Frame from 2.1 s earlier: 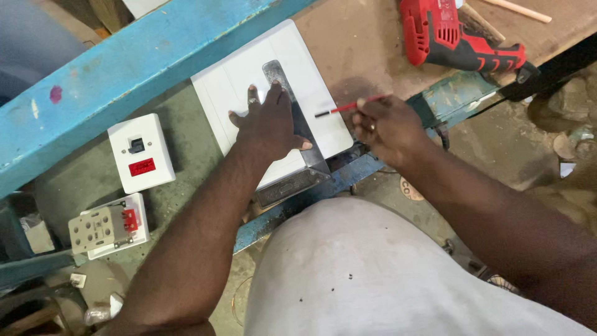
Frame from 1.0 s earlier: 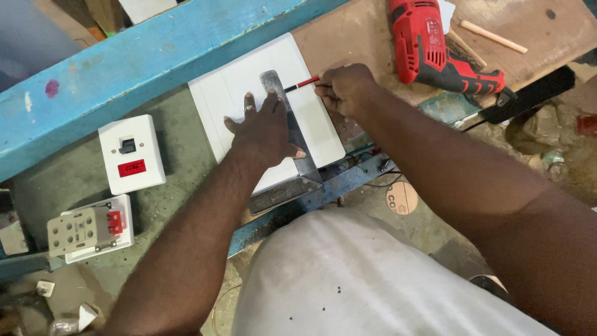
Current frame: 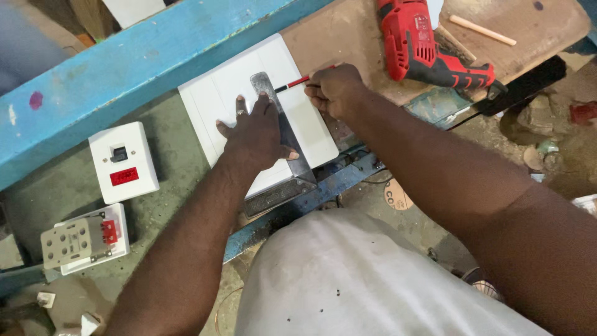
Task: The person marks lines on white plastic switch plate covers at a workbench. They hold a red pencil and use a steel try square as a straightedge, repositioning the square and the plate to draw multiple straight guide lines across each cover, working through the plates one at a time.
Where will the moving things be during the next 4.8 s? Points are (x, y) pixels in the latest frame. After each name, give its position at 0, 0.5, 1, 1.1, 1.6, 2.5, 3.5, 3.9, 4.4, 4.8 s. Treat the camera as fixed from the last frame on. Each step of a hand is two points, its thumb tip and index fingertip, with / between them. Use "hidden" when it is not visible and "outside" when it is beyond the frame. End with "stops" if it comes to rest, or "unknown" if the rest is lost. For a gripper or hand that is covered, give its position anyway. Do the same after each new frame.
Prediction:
red pencil with black end: (307, 78) (323, 99) (342, 140) (343, 139) (343, 142) (341, 143) (340, 143) (340, 142) (310, 85) (310, 85)
right hand: (313, 76)/(312, 75) (331, 98)/(333, 97) (347, 137)/(350, 136) (348, 137)/(351, 136) (348, 139)/(351, 137) (348, 141)/(350, 139) (344, 142)/(349, 139) (345, 136)/(349, 135) (317, 83)/(315, 84) (316, 82)/(315, 85)

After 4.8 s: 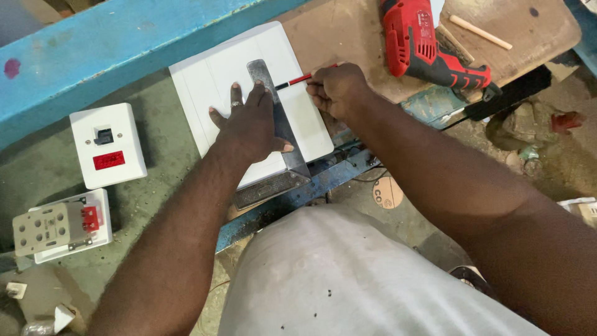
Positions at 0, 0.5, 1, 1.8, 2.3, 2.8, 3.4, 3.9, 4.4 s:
red pencil with black end: (308, 77) (308, 76) (307, 77) (302, 79) (331, 111) (335, 138) (336, 138) (311, 82) (309, 78)
right hand: (315, 74)/(313, 76) (315, 73)/(312, 77) (314, 73)/(312, 77) (310, 75)/(309, 76) (339, 108)/(342, 110) (342, 135)/(348, 133) (340, 137)/(346, 135) (319, 79)/(317, 81) (317, 74)/(316, 74)

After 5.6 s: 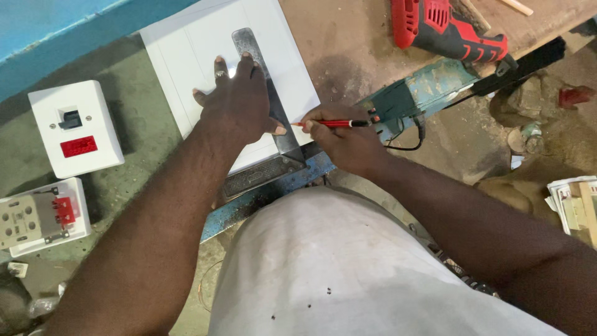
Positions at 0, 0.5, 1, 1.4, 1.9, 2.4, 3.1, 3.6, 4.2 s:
red pencil with black end: (332, 123) (298, 61) (285, 38) (308, 93) (297, 105) (301, 105) (304, 104) (309, 121) (278, 44)
steel try square: (274, 101) (270, 99) (266, 99) (269, 101) (270, 102) (271, 100) (245, 112) (240, 108) (237, 114)
large white plastic switch box cover: (237, 82) (237, 82) (237, 82) (237, 82) (237, 82) (237, 82) (237, 82) (247, 87) (237, 99)
left hand: (283, 133)/(253, 68) (280, 134)/(254, 67) (277, 133)/(254, 69) (278, 135)/(254, 70) (278, 134)/(258, 76) (288, 181)/(281, 123) (248, 183)/(254, 135) (245, 183)/(244, 132) (257, 192)/(247, 147)
right hand: (310, 128)/(307, 127) (279, 66)/(277, 67) (266, 42)/(264, 43) (296, 104)/(291, 104) (288, 114)/(279, 100) (289, 118)/(279, 95) (294, 122)/(287, 102) (310, 146)/(291, 109) (267, 75)/(263, 34)

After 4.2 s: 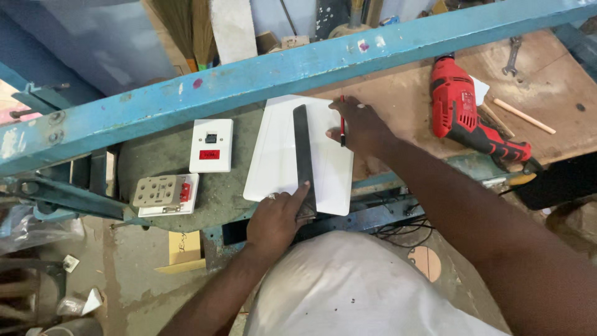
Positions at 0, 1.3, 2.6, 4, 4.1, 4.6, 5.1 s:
red pencil with black end: (342, 119) (391, 163) (412, 191) (374, 168) (362, 165) (352, 168) (350, 166)
steel try square: (304, 159) (311, 131) (323, 134) (332, 141) (330, 141) (330, 146) (328, 147)
large white plastic switch box cover: (302, 152) (339, 173) (343, 161) (331, 173) (323, 168) stops
left hand: (303, 223)/(306, 183) (311, 197)/(310, 150) (294, 176)/(317, 154) (319, 94)/(315, 89) (321, 94)/(316, 87) (324, 98)/(314, 93) (321, 100)/(312, 92)
right hand: (330, 138)/(333, 112) (373, 180)/(386, 145) (390, 203)/(407, 172) (359, 177)/(360, 158) (349, 176)/(349, 155) (340, 187)/(339, 156) (337, 187)/(338, 162)

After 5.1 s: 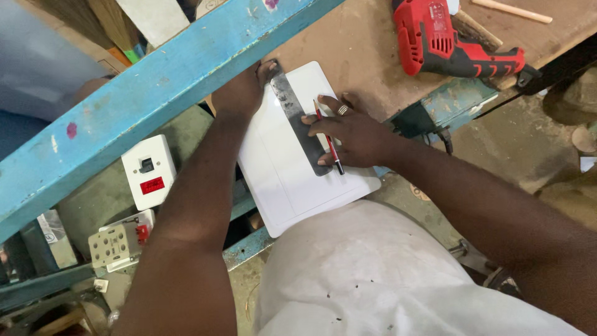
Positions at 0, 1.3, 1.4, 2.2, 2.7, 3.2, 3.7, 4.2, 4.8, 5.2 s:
red pencil with black end: (328, 137) (335, 136) (335, 136) (384, 144) (374, 143) (370, 147) (368, 148) (341, 88) (333, 74) (332, 74)
left hand: (274, 66)/(261, 59) (316, 161)/(286, 103) (316, 161)/(286, 103) (312, 162)/(283, 104) (312, 161)/(283, 104) (312, 162)/(283, 104) (311, 162)/(283, 103) (314, 161)/(285, 103) stops
right hand: (320, 166)/(314, 135) (329, 168)/(322, 136) (328, 168)/(320, 136) (389, 136)/(395, 108) (381, 141)/(385, 136) (378, 145)/(380, 142) (375, 147)/(379, 144) (352, 86)/(351, 87) (339, 68)/(337, 72) (340, 71)/(337, 74)

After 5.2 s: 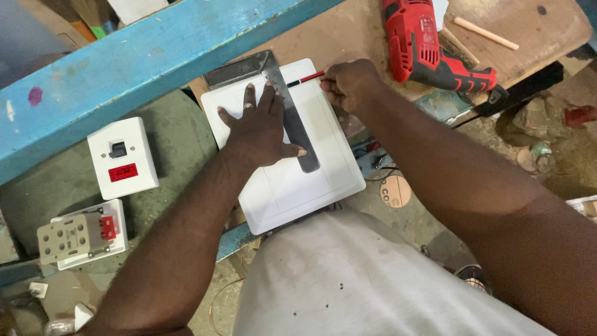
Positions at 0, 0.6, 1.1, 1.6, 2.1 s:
red pencil with black end: (320, 74) (318, 75) (318, 76) (348, 128) (350, 142)
right hand: (328, 71)/(325, 73) (327, 72)/(325, 74) (327, 72)/(324, 75) (356, 124)/(361, 123) (358, 139)/(365, 137)

